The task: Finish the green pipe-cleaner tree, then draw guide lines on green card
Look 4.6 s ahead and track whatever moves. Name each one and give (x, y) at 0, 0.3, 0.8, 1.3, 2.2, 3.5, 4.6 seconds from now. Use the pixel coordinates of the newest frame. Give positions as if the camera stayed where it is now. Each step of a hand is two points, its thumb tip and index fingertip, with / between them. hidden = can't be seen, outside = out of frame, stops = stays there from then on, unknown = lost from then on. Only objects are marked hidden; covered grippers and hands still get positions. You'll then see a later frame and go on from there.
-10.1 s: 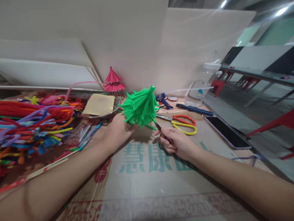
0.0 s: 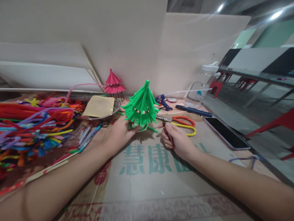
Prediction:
small dark thread snips: (166, 128) (167, 126) (165, 128) (159, 133) (163, 129) (161, 138) (161, 137)
right hand: (164, 123)/(160, 128) (165, 122)/(161, 126) (161, 123)/(158, 128) (156, 127)/(154, 132) (161, 125)/(159, 132) (157, 132)/(158, 139) (157, 131)/(155, 138)

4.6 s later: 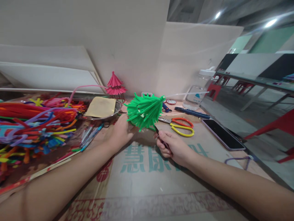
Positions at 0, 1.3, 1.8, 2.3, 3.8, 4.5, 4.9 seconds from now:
green pipe-cleaner tree: (144, 111) hidden (144, 110) hidden (145, 111) (144, 111) (140, 106)
right hand: (157, 131)/(155, 138) (157, 131)/(155, 138) (157, 131)/(154, 138) (158, 131)/(155, 139) (158, 131)/(159, 140) (157, 132)/(155, 140) (154, 136)/(154, 139)

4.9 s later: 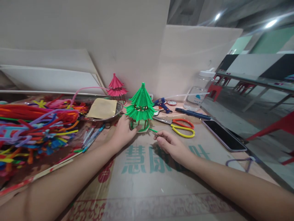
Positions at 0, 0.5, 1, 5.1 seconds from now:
small dark thread snips: (158, 138) (161, 131) (166, 128) (162, 131)
left hand: (141, 125)/(137, 122) (140, 121)/(134, 115) (142, 125)/(137, 119) (138, 125)/(138, 119)
right hand: (155, 137)/(154, 140) (158, 133)/(158, 134) (163, 128)/(159, 130) (161, 130)/(157, 135)

